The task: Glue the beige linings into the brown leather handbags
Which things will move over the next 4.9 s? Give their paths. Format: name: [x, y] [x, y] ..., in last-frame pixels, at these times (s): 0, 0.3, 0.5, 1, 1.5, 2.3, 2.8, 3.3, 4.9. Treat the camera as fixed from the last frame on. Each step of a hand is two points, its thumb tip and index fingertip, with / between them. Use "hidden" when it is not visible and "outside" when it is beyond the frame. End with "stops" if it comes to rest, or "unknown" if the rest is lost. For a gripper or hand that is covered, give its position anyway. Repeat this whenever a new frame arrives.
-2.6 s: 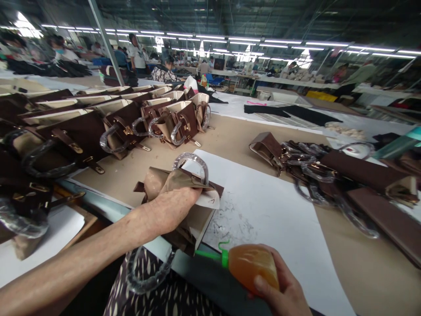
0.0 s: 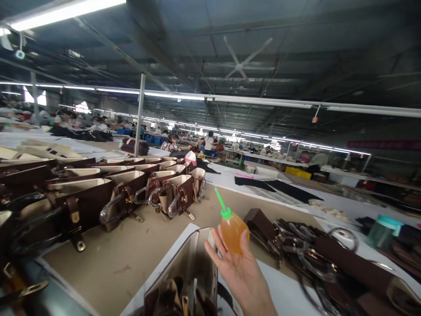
amber glue bottle with green nozzle: [233, 232] [234, 233] [236, 231] [245, 258] [237, 251] [239, 233] [238, 226] [239, 229] [253, 289]
brown leather handbag with beige lining: hidden [191, 284] [192, 287] [184, 311] [173, 309] [186, 287] [183, 278] [187, 277] hidden
right hand: [243, 230]/[232, 225] [245, 228]/[233, 225] [248, 229]/[238, 226] [261, 251]/[243, 247] [251, 247]/[234, 239] [250, 227]/[238, 221] [248, 222]/[238, 218] [249, 225]/[240, 220] [256, 299]/[259, 270]

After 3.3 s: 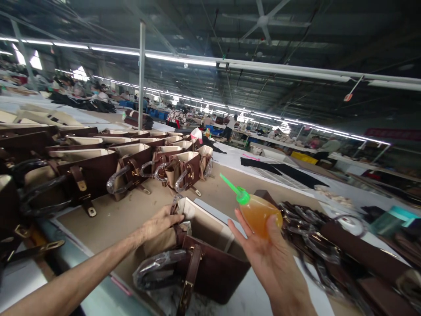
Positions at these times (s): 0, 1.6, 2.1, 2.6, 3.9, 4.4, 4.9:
amber glue bottle with green nozzle: [260, 216] [273, 279] [272, 288] [267, 298] outside [262, 306] [246, 276]
brown leather handbag with beige lining: [197, 255] hidden [158, 298] hidden hidden [184, 253] [172, 275]
right hand: [274, 214]/[262, 206] [276, 290]/[281, 262] [271, 300]/[278, 269] [267, 314]/[274, 276] outside [267, 313]/[266, 286] [245, 286]/[252, 262]

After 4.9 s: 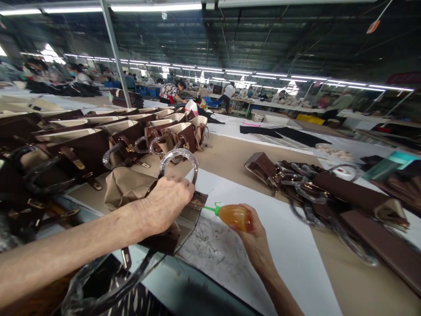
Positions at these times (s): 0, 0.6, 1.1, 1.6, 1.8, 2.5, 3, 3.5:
amber glue bottle with green nozzle: [235, 217] [229, 222] [227, 227] [229, 233] [228, 235] [225, 257] [223, 276] [227, 273]
brown leather handbag with beige lining: [164, 219] [161, 228] [155, 234] [152, 237] [152, 239] [152, 241] stops
left hand: [172, 208]/[185, 198] [173, 215]/[180, 211] [170, 228]/[176, 224] [171, 230]/[174, 229] [169, 232]/[174, 227] [166, 238]/[174, 229] stops
right hand: [233, 223]/[241, 207] [228, 228]/[233, 212] [228, 234]/[233, 218] [230, 236]/[232, 223] [229, 239]/[232, 225] [227, 265]/[229, 242] [227, 288]/[226, 258] [231, 274]/[228, 257]

